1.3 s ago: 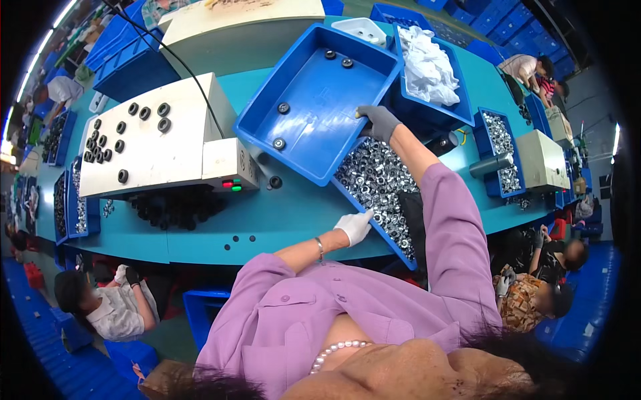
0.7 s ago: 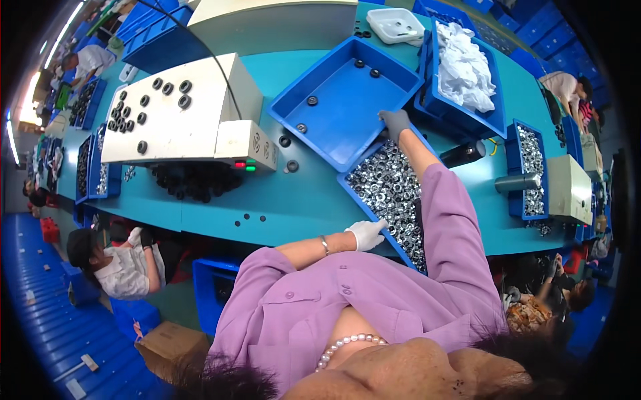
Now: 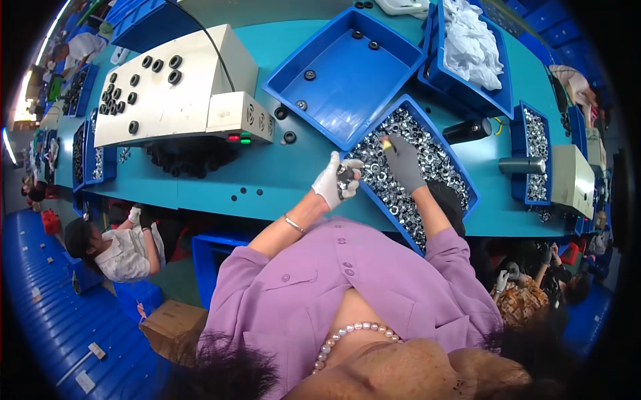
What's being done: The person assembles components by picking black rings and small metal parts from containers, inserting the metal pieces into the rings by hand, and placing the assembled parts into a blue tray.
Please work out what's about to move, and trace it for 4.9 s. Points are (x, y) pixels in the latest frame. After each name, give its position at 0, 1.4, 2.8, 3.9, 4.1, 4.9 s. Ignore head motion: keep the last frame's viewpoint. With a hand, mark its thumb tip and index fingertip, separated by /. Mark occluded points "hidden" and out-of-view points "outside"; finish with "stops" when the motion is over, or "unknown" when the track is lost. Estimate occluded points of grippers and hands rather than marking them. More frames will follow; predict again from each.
black ring: (346, 174) (365, 159) (381, 163) (359, 173) (355, 171) (377, 174)
handful of small metal inserts: hidden (387, 175) (399, 177) (373, 184) (366, 186) (396, 189)
left hand: (332, 150)/(360, 163) (359, 145)/(373, 156) (371, 147)/(384, 148) (359, 171)/(363, 174) (352, 170)/(357, 173) (374, 177)/(376, 171)
right hand: (384, 147)/(384, 137) (400, 171)/(392, 164) (413, 173)/(405, 161) (366, 183)/(364, 171) (359, 183)/(361, 166) (385, 189)/(384, 172)

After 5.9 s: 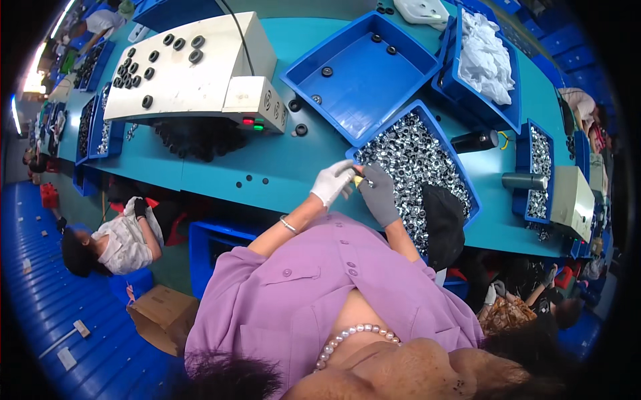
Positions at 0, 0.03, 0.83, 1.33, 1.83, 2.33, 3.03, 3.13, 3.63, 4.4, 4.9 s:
black ring: (357, 169) (356, 169) (353, 174) (354, 166) (358, 167) (361, 169) (362, 169) (363, 169) (355, 175) (380, 50) (380, 50)
left hand: (353, 173)/(353, 169) (355, 174)/(355, 170) (354, 174)/(347, 177) (359, 170)/(359, 167) (364, 173)/(363, 167) (364, 172)/(363, 170) (349, 156)/(362, 169) (355, 159)/(363, 170) (355, 179)/(351, 182) (257, 103)/(256, 90) (254, 103)/(253, 91)
right hand: (362, 182)/(357, 169) (361, 182)/(356, 169) (362, 181)/(357, 172) (376, 169)/(370, 161) (375, 177)/(369, 165) (375, 177)/(368, 170) (378, 178)/(370, 168) (378, 178)/(369, 168) (366, 184)/(355, 173) (371, 153)/(365, 147) (364, 160)/(358, 156)

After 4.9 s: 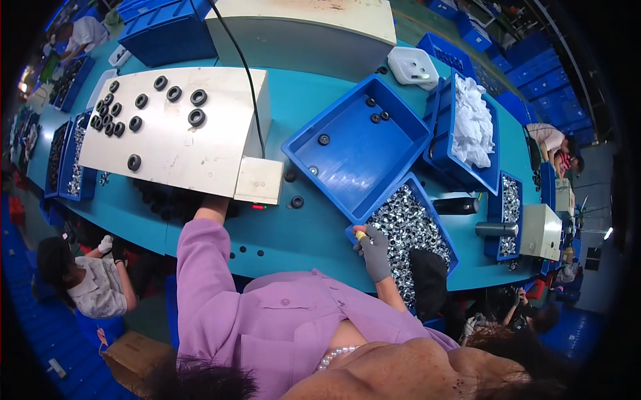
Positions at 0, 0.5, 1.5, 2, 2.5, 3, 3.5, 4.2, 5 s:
handful of black rings: hidden hidden hidden (258, 253) (340, 257) (353, 259) (356, 259) (352, 258) (352, 265)
black ring: hidden hidden hidden hidden (347, 242) (361, 242) (366, 243) (358, 238) (361, 244)
handful of small metal inserts: hidden hidden hidden (365, 245) (379, 257) (385, 262) (384, 254) (386, 259) (382, 253)
left hand: (242, 164)/(242, 149) (231, 160)/(229, 146) (226, 173)/(220, 160) (247, 234)/(260, 236) (340, 230)/(350, 239) (353, 232)/(362, 240) (359, 240)/(362, 240) (349, 235)/(360, 237) (359, 246)/(360, 246)
right hand: (362, 235)/(355, 230) (361, 238)/(355, 233) (357, 236)/(350, 234) (372, 233)/(365, 228) (384, 247)/(376, 236) (385, 253)/(381, 244) (373, 255)/(376, 245) (392, 248)/(383, 239) (375, 251)/(372, 241)

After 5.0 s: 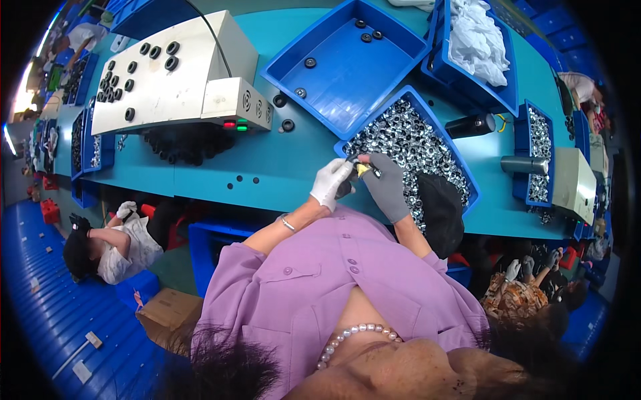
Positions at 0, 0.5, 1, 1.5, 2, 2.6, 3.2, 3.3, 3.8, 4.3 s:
handful of black rings: (345, 187) (344, 190) (345, 193) (346, 191) (339, 188) (336, 184) (332, 184) stops
black ring: (353, 162) (352, 170) (353, 168) (356, 167) (348, 164) (343, 162) (340, 160) (340, 161) (346, 126) (367, 46)
handful of small metal inserts: (376, 172) (372, 172) (371, 176) (380, 176) (369, 180) (366, 172) hidden hidden hidden (359, 186)
left hand: (349, 164)/(354, 167) (348, 165)/(354, 170) (353, 170)/(356, 175) (357, 176)/(357, 172) (347, 169)/(349, 166) (346, 167)/(343, 164) (341, 160)/(344, 162) (339, 160)/(343, 162) (324, 150)/(339, 159) (331, 168)/(337, 150)
right hand: (367, 169)/(364, 158) (367, 174)/(360, 165) (363, 180)/(364, 167) (366, 179)/(359, 166) (358, 177)/(356, 161) (355, 169)/(347, 159) (362, 162)/(351, 156) (356, 168)/(348, 163) (358, 139)/(353, 134) (355, 172)/(348, 174)

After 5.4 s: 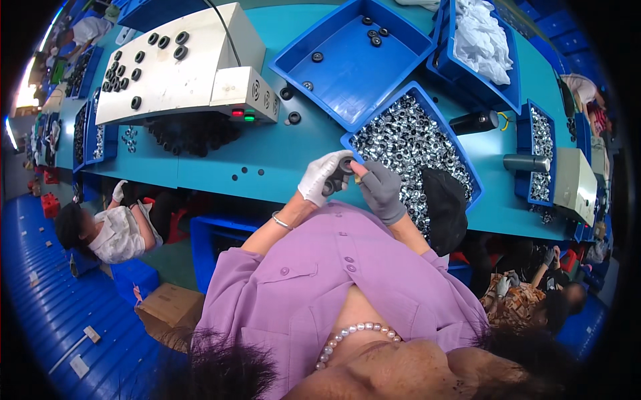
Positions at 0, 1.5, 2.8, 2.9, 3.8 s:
handful of black rings: (333, 184) (341, 184) (348, 178) (347, 178) (341, 182)
left hand: (335, 155)/(351, 155) (347, 164)/(354, 164) (357, 162)/(356, 162) (355, 162)/(354, 162) (348, 164)/(346, 161)

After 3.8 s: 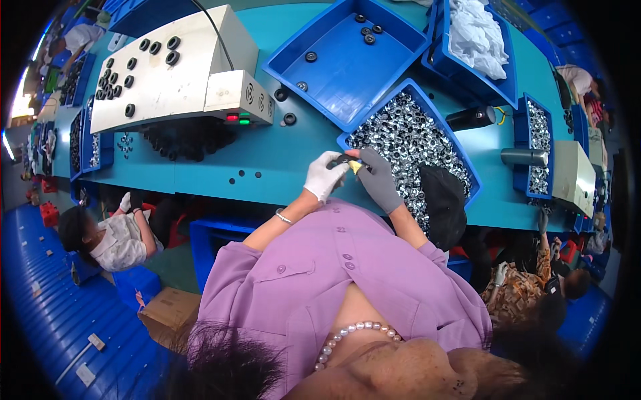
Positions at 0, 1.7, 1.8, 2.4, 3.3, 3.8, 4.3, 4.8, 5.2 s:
handful of black rings: (339, 182) (322, 174) (322, 174) (333, 179) (341, 185) (341, 186) (341, 183) stops
black ring: (345, 158) (349, 89) (353, 85) (391, 41) stops
black ring: hidden (328, 155) (329, 153) (344, 152) (353, 161) (353, 165) (352, 159) (348, 157) (342, 163)
handful of small metal inserts: (368, 168) (369, 137) (371, 139) (370, 171) (370, 166) (366, 176) (373, 174) (372, 169) (365, 174)
left hand: (345, 164)/(343, 160) (313, 138)/(336, 141) (314, 138)/(337, 140) (342, 156)/(348, 142) (348, 156)/(351, 161) (348, 159)/(356, 164) (354, 160)/(354, 156) (353, 162)/(348, 161) (348, 168)/(339, 164)
right hand: (360, 168)/(348, 155) (373, 119)/(365, 112) (375, 124)/(365, 119) (376, 166)/(370, 156) (362, 168)/(361, 156) (361, 173)/(356, 160) (363, 174)/(358, 162) (363, 168)/(354, 156) (356, 168)/(349, 161)

